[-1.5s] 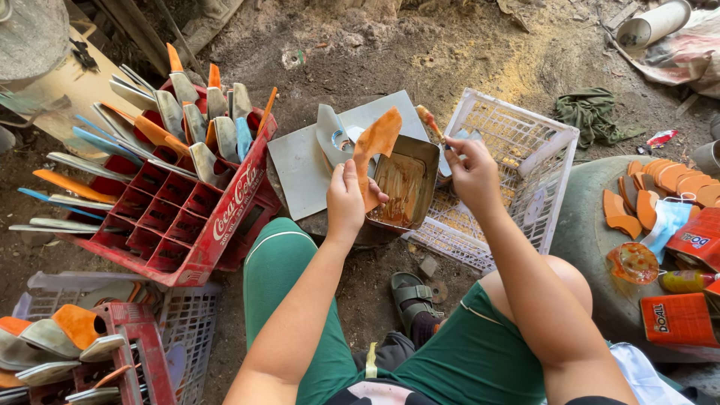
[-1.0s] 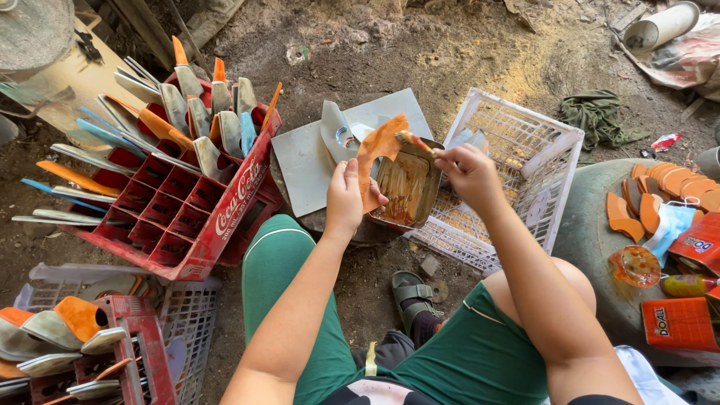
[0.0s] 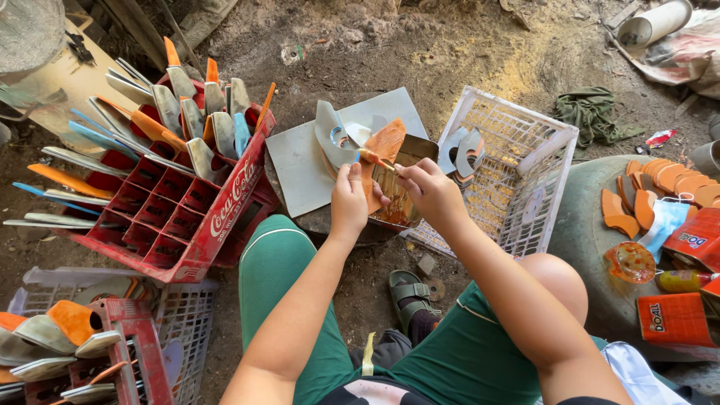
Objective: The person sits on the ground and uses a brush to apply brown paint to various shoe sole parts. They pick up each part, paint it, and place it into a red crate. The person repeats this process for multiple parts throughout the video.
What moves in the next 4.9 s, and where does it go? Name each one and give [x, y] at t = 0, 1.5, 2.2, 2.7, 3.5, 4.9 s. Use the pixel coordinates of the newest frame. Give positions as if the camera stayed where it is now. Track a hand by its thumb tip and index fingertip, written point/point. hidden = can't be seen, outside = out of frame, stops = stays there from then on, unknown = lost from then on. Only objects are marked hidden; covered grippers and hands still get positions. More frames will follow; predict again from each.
orange curved sole piece: [379, 149] [379, 143] [394, 135] [399, 138] [381, 124] [382, 131]
paint-covered toothbrush: [388, 166] hidden [424, 149] [413, 154] [445, 152] [447, 142]
left hand: [356, 162]/[369, 176] [361, 186]/[356, 159] [371, 176]/[373, 151] [376, 178]/[378, 153] [365, 170]/[361, 144] [364, 174]/[363, 147]
right hand: [410, 173]/[409, 164] [400, 199]/[397, 196] [439, 158]/[439, 150] [434, 158]/[430, 154] [466, 165]/[457, 159] [458, 166]/[458, 153]

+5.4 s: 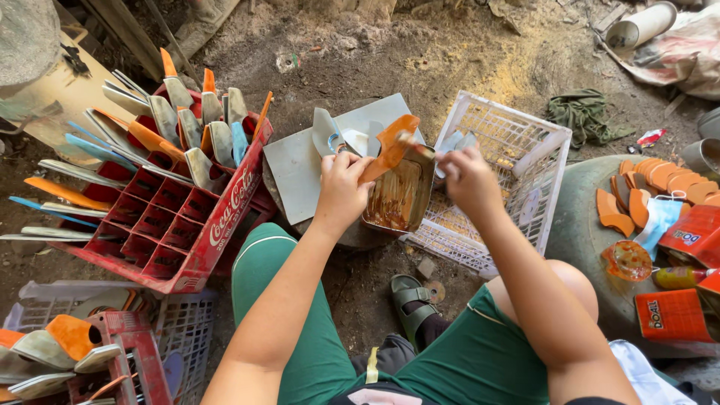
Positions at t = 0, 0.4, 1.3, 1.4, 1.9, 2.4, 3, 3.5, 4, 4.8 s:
orange curved sole piece: [393, 146] [391, 150] [401, 168] [402, 168] [394, 154] [401, 154] [397, 151] [386, 134] [387, 138] [399, 134]
paint-covered toothbrush: [428, 153] [418, 157] [422, 164] [424, 164] [433, 154] [452, 142] [434, 148] [413, 171] [415, 166] [421, 179]
left hand: [370, 186]/[371, 161] [369, 187]/[371, 162] [368, 195]/[379, 175] [367, 195]/[379, 175] [374, 194]/[373, 167] [376, 193]/[379, 167] [375, 187]/[368, 132] [365, 174]/[346, 126] [367, 177]/[343, 126] [371, 164]/[376, 128]
right hand: [435, 174]/[431, 170] [432, 169]/[430, 165] [440, 172]/[435, 168] [440, 172]/[433, 166] [443, 166]/[441, 159] [455, 150]/[458, 143] [440, 158]/[440, 150] [427, 179]/[421, 174] [426, 177]/[421, 167] [430, 177]/[425, 183]

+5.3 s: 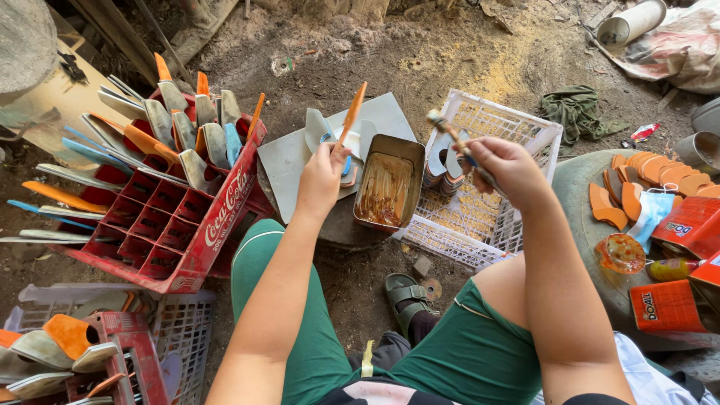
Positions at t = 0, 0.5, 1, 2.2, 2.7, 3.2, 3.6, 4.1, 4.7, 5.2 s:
orange curved sole piece: [351, 116] [343, 125] [361, 135] [333, 117] [376, 124] [388, 158] [375, 164] [377, 178] [363, 165] [381, 149]
paint-covered toothbrush: [461, 146] [437, 141] [399, 137] [426, 120] [430, 114] [431, 117] [430, 131] [430, 148] [430, 167] [416, 160]
left hand: [347, 152]/[336, 154] [317, 142]/[340, 144] [350, 153]/[359, 153] [333, 149]/[344, 140] [361, 176]/[352, 147] [355, 194]/[360, 167] [359, 207]/[354, 177] [359, 219]/[356, 190] [352, 207]/[343, 178] [363, 189]/[361, 162]
right hand: [473, 146]/[461, 158] [446, 149]/[436, 146] [403, 156]/[398, 146] [409, 146]/[412, 144] [413, 137]/[414, 142] [426, 139]/[432, 126] [413, 189]/[409, 183] [409, 213]/[405, 207] [453, 173]/[447, 168] [425, 172]/[422, 165]

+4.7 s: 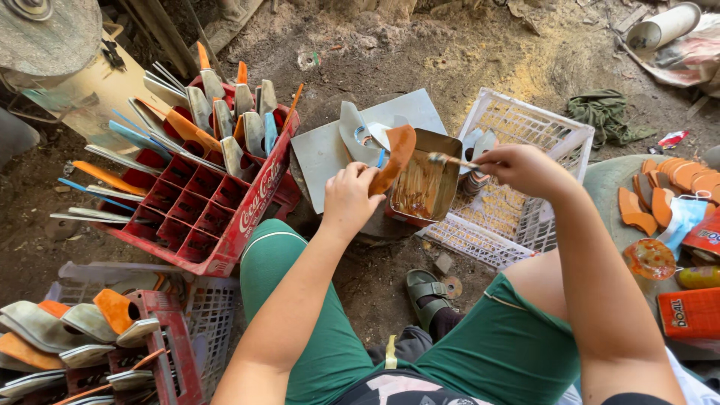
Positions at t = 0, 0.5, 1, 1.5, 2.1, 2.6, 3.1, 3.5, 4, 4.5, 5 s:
orange curved sole piece: [396, 159] [414, 144] [419, 152] [400, 140] [405, 152] [411, 153] [420, 162] [414, 153] [415, 160] [400, 134] [387, 143]
paint-covered toothbrush: [461, 163] [449, 155] [447, 160] [427, 193] [454, 151] [444, 156] [446, 155] [429, 176] [462, 143] [403, 208] [469, 136]
left hand: [382, 200]/[376, 171] [394, 182]/[394, 155] [389, 183]/[398, 159] [378, 183]/[378, 154] [376, 183]/[384, 160] [375, 177]/[386, 162] [380, 185]/[394, 163] [386, 186]/[390, 160] [385, 192]/[390, 163] [393, 178]/[388, 154] [368, 157]/[395, 152]
right hand: [485, 170]/[479, 165] [457, 168]/[454, 160] [468, 161]/[465, 155] [448, 188]/[444, 190] [473, 163]/[471, 154] [458, 168]/[458, 170] [458, 169]/[456, 168] [454, 170]/[453, 172] [470, 155]/[471, 152] [423, 202]/[418, 199] [477, 154]/[476, 142]

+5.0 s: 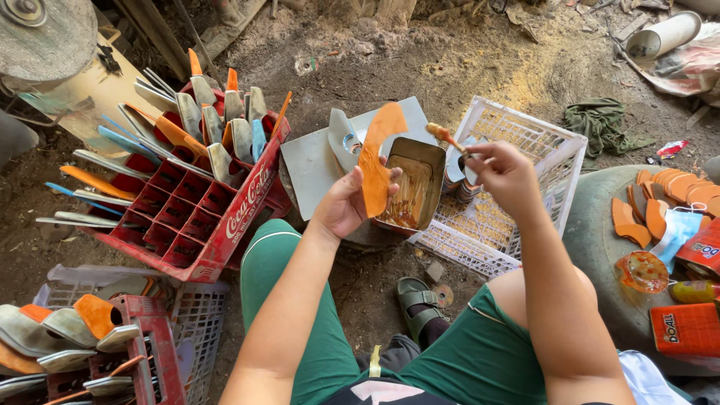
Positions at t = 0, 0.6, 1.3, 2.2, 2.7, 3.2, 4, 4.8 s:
orange curved sole piece: [374, 152] [396, 162] [391, 162] [386, 160] [390, 166] [375, 158] [382, 165] [228, 162]
paint-covered toothbrush: [457, 145] [452, 145] [426, 154] [440, 156] [442, 140] [427, 154] [451, 145] [405, 212]
left hand: [354, 166]/[382, 161] [376, 173]/[401, 172] [375, 176]/[399, 168] [365, 172]/[393, 168] [373, 180]/[396, 176] [351, 169]/[382, 164] [358, 171]/[389, 170] [193, 161]/[193, 157]
right hand: [464, 164]/[464, 152] [445, 165]/[443, 159] [429, 166]/[433, 162] [441, 165]/[441, 159] [431, 165]/[433, 165] [425, 170]/[425, 164] [447, 163]/[448, 155] [427, 205]/[411, 194]

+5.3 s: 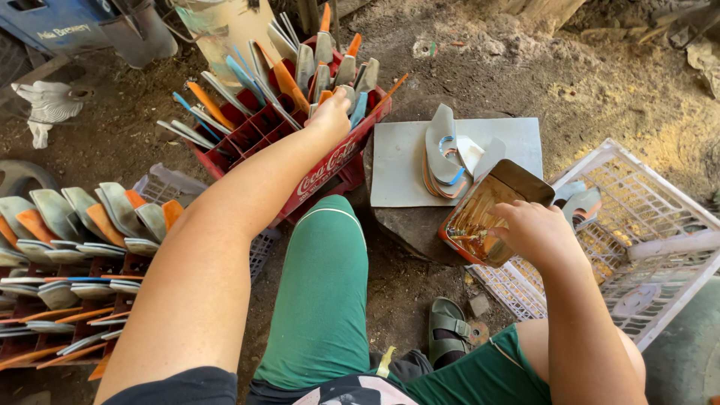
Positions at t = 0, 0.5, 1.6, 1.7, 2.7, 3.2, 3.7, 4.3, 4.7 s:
orange curved sole piece: [324, 104] hidden [331, 135] stops
bunch of grey and blue sole pieces: [440, 146] [440, 146] [440, 146] [440, 146] [440, 110] [408, 161] [397, 160] [388, 151] [391, 152]
left hand: [318, 127]/[320, 122] [341, 133]/[347, 130] [384, 125]/[349, 86] [404, 128]/[377, 104] [405, 161]/[399, 151] [404, 157]/[414, 175] [403, 165]/[406, 170] [373, 144]/[384, 145] [378, 145]/[389, 141]
right hand: [491, 234]/[496, 211] [494, 234]/[499, 211] [470, 181]/[476, 173] [444, 171]/[451, 163] [447, 124]/[439, 126] [415, 174]/[408, 182] [402, 180]/[407, 181] [404, 176]/[414, 154] [398, 202]/[391, 163]

